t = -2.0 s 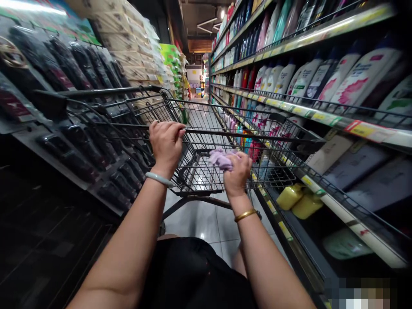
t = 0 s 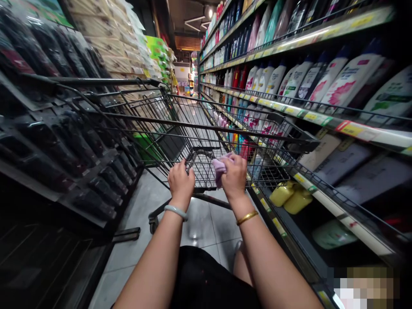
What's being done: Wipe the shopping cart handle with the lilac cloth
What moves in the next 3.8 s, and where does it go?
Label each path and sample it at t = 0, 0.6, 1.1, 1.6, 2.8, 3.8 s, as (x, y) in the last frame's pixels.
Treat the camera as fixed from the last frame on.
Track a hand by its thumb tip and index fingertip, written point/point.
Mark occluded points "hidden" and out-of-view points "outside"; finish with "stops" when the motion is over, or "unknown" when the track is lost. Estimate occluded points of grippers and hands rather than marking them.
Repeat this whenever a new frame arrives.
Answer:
black wire shopping cart: (190, 150) (188, 143) (196, 145) (188, 145) (177, 145) (182, 150)
lilac cloth: (221, 167) (275, 125) (247, 137) (239, 138) (230, 151) (235, 183)
left hand: (190, 169)/(185, 160) (197, 167)/(189, 149) (227, 124)/(216, 134) (207, 125)/(200, 137) (229, 133)/(219, 148) (216, 142)/(208, 152)
right hand: (224, 168)/(217, 165) (266, 126)/(272, 110) (247, 129)/(243, 130) (236, 126)/(233, 129) (213, 184)/(215, 183) (222, 201)/(220, 198)

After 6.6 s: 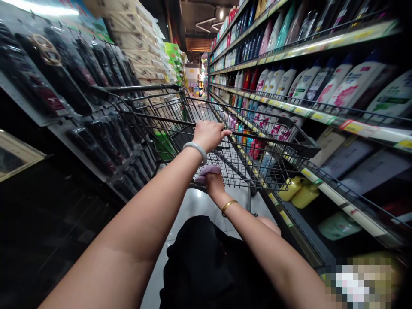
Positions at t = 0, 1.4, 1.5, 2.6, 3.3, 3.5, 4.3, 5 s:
black wire shopping cart: (209, 144) (211, 144) (211, 142) (220, 136) (225, 136) (231, 138) (235, 138) (229, 137)
lilac cloth: (207, 174) (235, 164) (232, 167) (253, 164) (280, 154) hidden hidden (253, 185)
left hand: (232, 131)/(219, 133) (222, 122)/(213, 133) (219, 121)/(211, 132) (259, 133)/(248, 144) (251, 133)/(244, 142) (273, 140)/(259, 148) (259, 138)/(251, 148) (249, 138)/(243, 148)
right hand: (205, 176)/(200, 172) (239, 167)/(237, 166) (237, 170)/(235, 169) (261, 161)/(255, 157) (280, 149)/(279, 145) unknown

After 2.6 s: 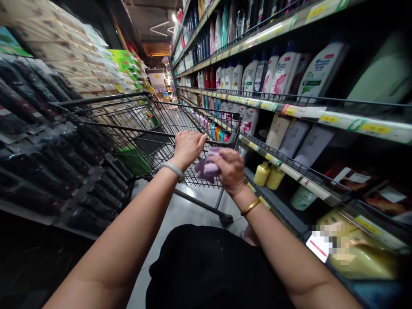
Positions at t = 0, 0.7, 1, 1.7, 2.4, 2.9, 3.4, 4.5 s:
black wire shopping cart: (169, 144) (174, 144) (178, 145) (181, 144) (177, 144) (177, 144) (177, 142) (169, 147)
lilac cloth: (209, 165) (236, 149) hidden hidden (221, 183) (229, 172) (237, 159) (210, 143)
left hand: (206, 134)/(202, 146) (198, 135)/(197, 145) (219, 139)/(212, 148) (206, 139)/(202, 150) (198, 140)/(196, 152) (197, 140)/(195, 152) (195, 142)/(191, 154) (170, 165)/(164, 181)
right hand: (215, 161)/(210, 158) (234, 144)/(233, 140) unknown

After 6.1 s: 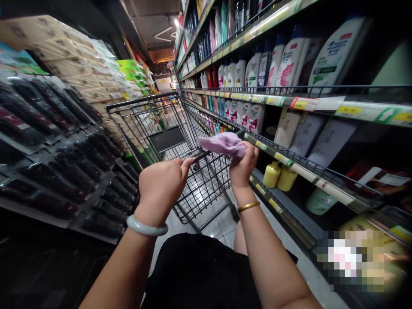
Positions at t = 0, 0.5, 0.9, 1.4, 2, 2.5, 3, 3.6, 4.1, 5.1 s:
black wire shopping cart: (182, 150) (180, 153) (177, 149) (178, 145) (178, 145) (180, 144) (178, 144) (178, 145) (177, 147) (170, 149)
lilac cloth: (223, 144) (244, 156) (216, 165) (213, 166) (222, 167) (216, 172) (211, 170) (217, 174) (220, 155) (217, 164)
left hand: (191, 159)/(178, 176) (182, 157)/(174, 175) (178, 157)/(171, 173) (172, 151)/(166, 165) (175, 148)/(170, 161) (173, 147)/(169, 160) (170, 146)/(166, 158) (164, 148)/(160, 159) (159, 150)/(155, 162) (144, 155)/(136, 168)
right hand: (237, 152)/(238, 143) (227, 159)/(231, 148) (205, 170)/(203, 161) (205, 173)/(200, 167) (218, 169)/(215, 160) (219, 174)/(215, 166) (214, 176)/(209, 174) (221, 171)/(220, 165) (220, 159)/(224, 150) unknown

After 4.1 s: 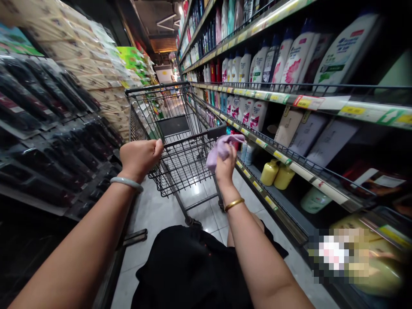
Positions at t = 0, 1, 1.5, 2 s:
black wire shopping cart: (177, 139) (171, 141) (166, 139) (163, 144)
lilac cloth: (221, 150) (217, 158) (215, 162) (214, 161)
left hand: (159, 141)/(154, 154) (144, 145)/(135, 158) (201, 131)/(191, 144) (199, 135)/(189, 147)

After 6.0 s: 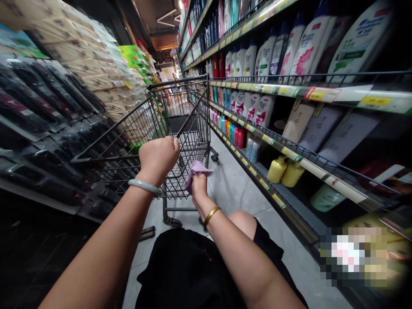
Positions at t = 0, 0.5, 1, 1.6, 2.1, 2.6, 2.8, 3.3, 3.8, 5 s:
black wire shopping cart: (166, 142) (167, 143) (171, 148) (171, 148) (155, 158) (160, 153) (157, 152) (150, 156) (145, 155) (171, 142)
lilac cloth: hidden hidden (183, 142) (193, 154) (196, 151) (196, 155) (167, 150) (182, 135) (177, 134) (192, 151)
left hand: (177, 140)/(170, 149) (171, 146)/(167, 158) (168, 158)/(159, 169) (164, 162)/(157, 175) (161, 165)/(157, 177) (158, 168)/(154, 181) (156, 169)/(152, 183) (153, 168)/(152, 179) (139, 164)/(141, 177) (162, 147)/(155, 152)

